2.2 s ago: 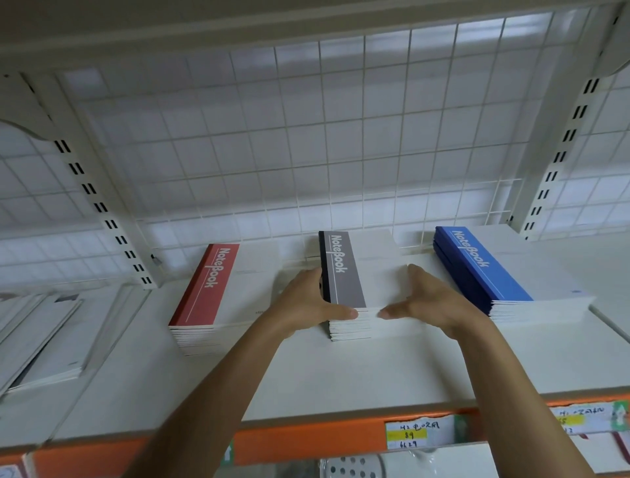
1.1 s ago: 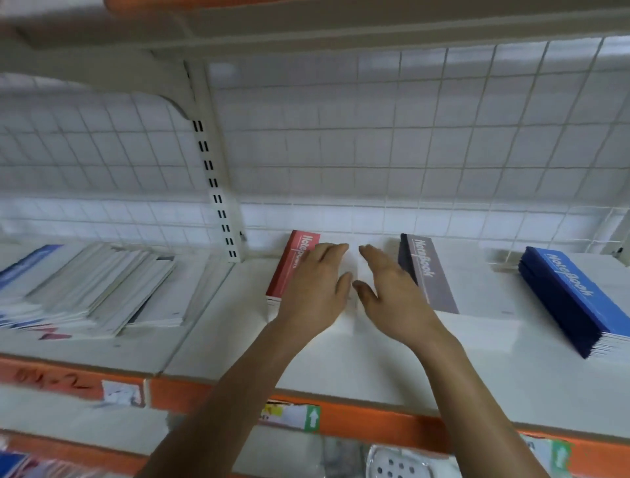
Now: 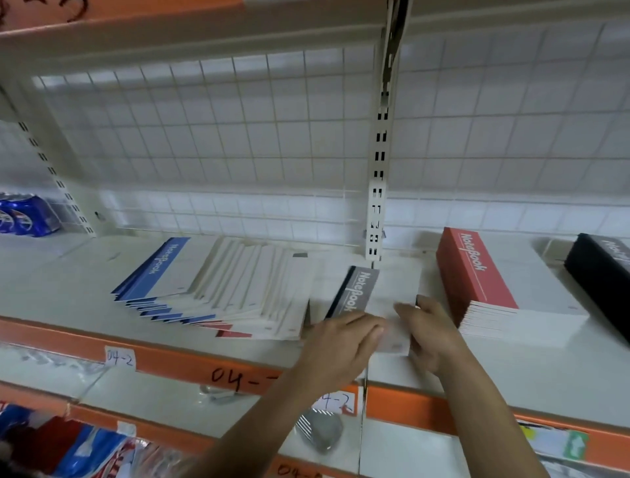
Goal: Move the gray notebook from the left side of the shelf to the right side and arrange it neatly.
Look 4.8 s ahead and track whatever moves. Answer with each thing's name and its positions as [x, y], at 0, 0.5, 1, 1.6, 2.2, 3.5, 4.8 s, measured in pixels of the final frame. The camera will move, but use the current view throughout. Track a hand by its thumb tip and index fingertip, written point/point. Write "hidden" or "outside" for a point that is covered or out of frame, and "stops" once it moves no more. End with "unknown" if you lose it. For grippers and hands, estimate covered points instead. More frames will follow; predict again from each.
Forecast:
gray-striped notebook bunch: [374, 304] [425, 305] [426, 289] [426, 314] [431, 297] [430, 244] outside
left hand: [378, 323]/[385, 319] [333, 331]/[329, 311] [421, 320]/[422, 316] [337, 314]/[334, 303] [427, 325]/[425, 316] [374, 289]/[371, 261] outside
right hand: [394, 307]/[384, 306] [462, 303]/[439, 283] [435, 290]/[427, 290] [454, 307]/[435, 291] [442, 302]/[437, 284] [451, 311]/[466, 282] outside

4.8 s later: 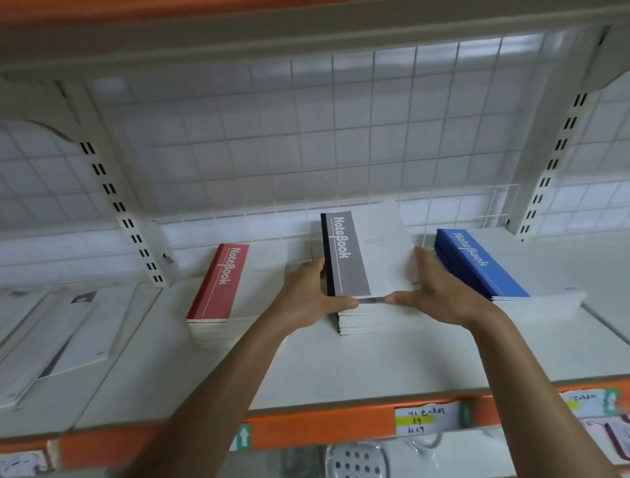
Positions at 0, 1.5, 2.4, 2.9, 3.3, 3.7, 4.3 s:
gray-striped notebook bunch: [368, 252] [369, 264] [387, 259] stops
blue-striped notebook bunch: outside outside outside outside outside outside [32, 340]
left hand: [356, 306]/[345, 260] [359, 308]/[352, 272] [175, 302]/[174, 274] outside outside outside outside
right hand: [383, 295]/[400, 264] [389, 305]/[400, 281] [180, 311]/[174, 271] [16, 371]/[30, 326] outside/[13, 346] outside outside

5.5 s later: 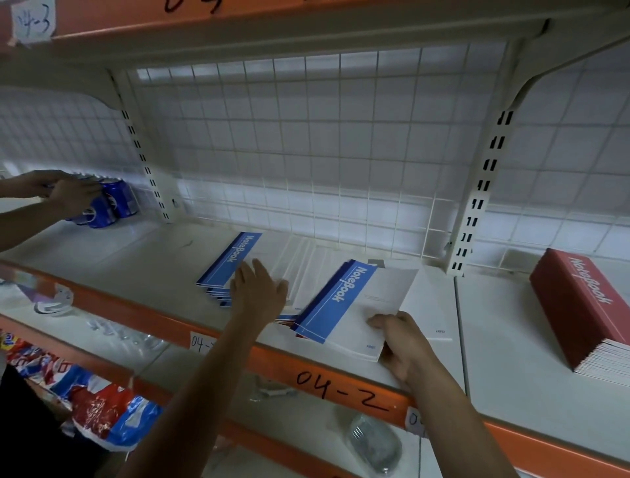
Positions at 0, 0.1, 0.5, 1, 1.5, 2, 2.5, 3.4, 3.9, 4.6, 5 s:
blue-striped notebook bunch: [358, 307] [358, 307] [362, 307] [418, 279] [482, 308] [545, 285] outside outside outside outside outside
left hand: [282, 279]/[253, 261] [282, 281]/[257, 275] [314, 280]/[311, 301] [374, 273]/[351, 247] [436, 309]/[437, 308] [483, 314]/[478, 312] outside outside outside outside outside
right hand: [368, 325]/[359, 310] [367, 324]/[359, 310] [371, 316]/[360, 307] [434, 313]/[425, 289] [499, 355]/[498, 326] [576, 356]/[589, 322] outside outside outside outside outside

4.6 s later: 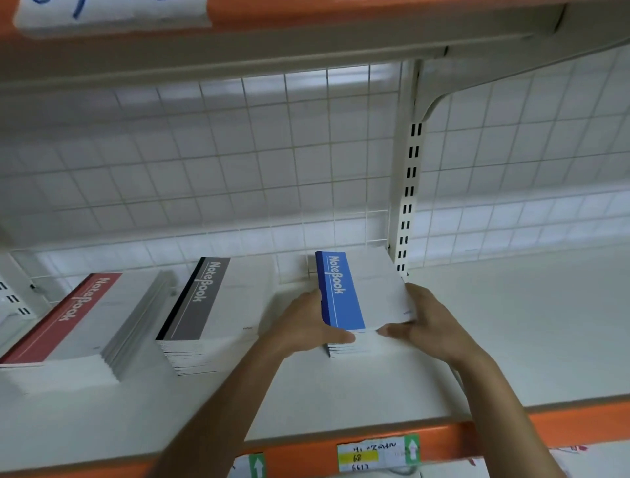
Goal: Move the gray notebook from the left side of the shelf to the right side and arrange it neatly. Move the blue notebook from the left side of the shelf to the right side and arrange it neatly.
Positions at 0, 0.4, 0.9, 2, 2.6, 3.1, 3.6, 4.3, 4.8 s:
left hand: [355, 337]/[343, 293] [355, 337]/[342, 293] [353, 316]/[333, 287] outside outside outside outside outside outside
right hand: [378, 331]/[383, 299] [379, 334]/[382, 303] [365, 321]/[390, 280] outside outside outside outside outside outside

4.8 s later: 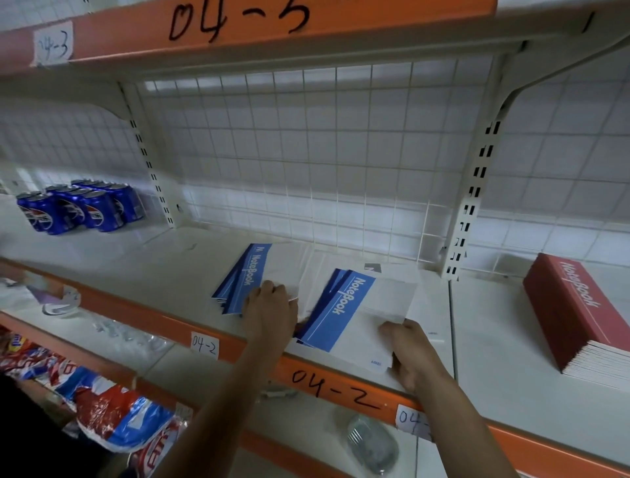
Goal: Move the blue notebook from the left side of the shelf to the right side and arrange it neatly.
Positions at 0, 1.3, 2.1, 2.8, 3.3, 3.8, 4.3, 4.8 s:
blue-striped notebook bunch: [359, 318] [430, 298] outside outside outside outside outside outside
left hand: [293, 291]/[280, 283] [383, 323]/[382, 319] outside outside outside outside outside outside
right hand: [380, 330]/[368, 320] [441, 358]/[437, 321] outside outside outside outside outside outside

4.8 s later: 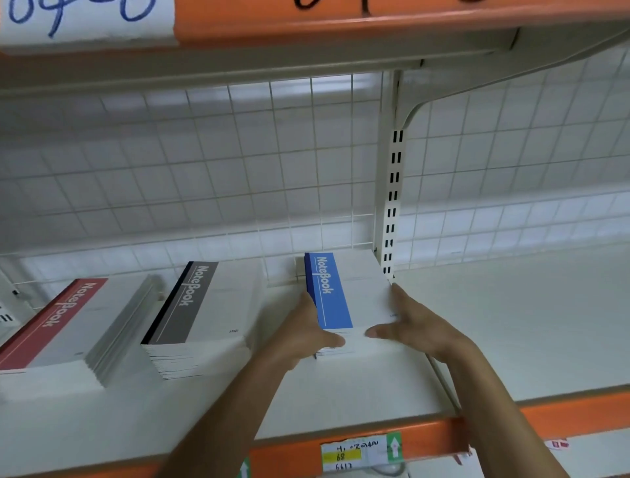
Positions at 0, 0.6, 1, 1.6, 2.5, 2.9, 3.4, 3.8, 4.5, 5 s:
left hand: [345, 342]/[327, 294] [331, 303]/[298, 282] [190, 332]/[179, 290] outside outside outside outside outside outside outside
right hand: [365, 335]/[370, 293] [348, 321]/[374, 272] [199, 361]/[209, 308] outside outside outside outside outside outside outside

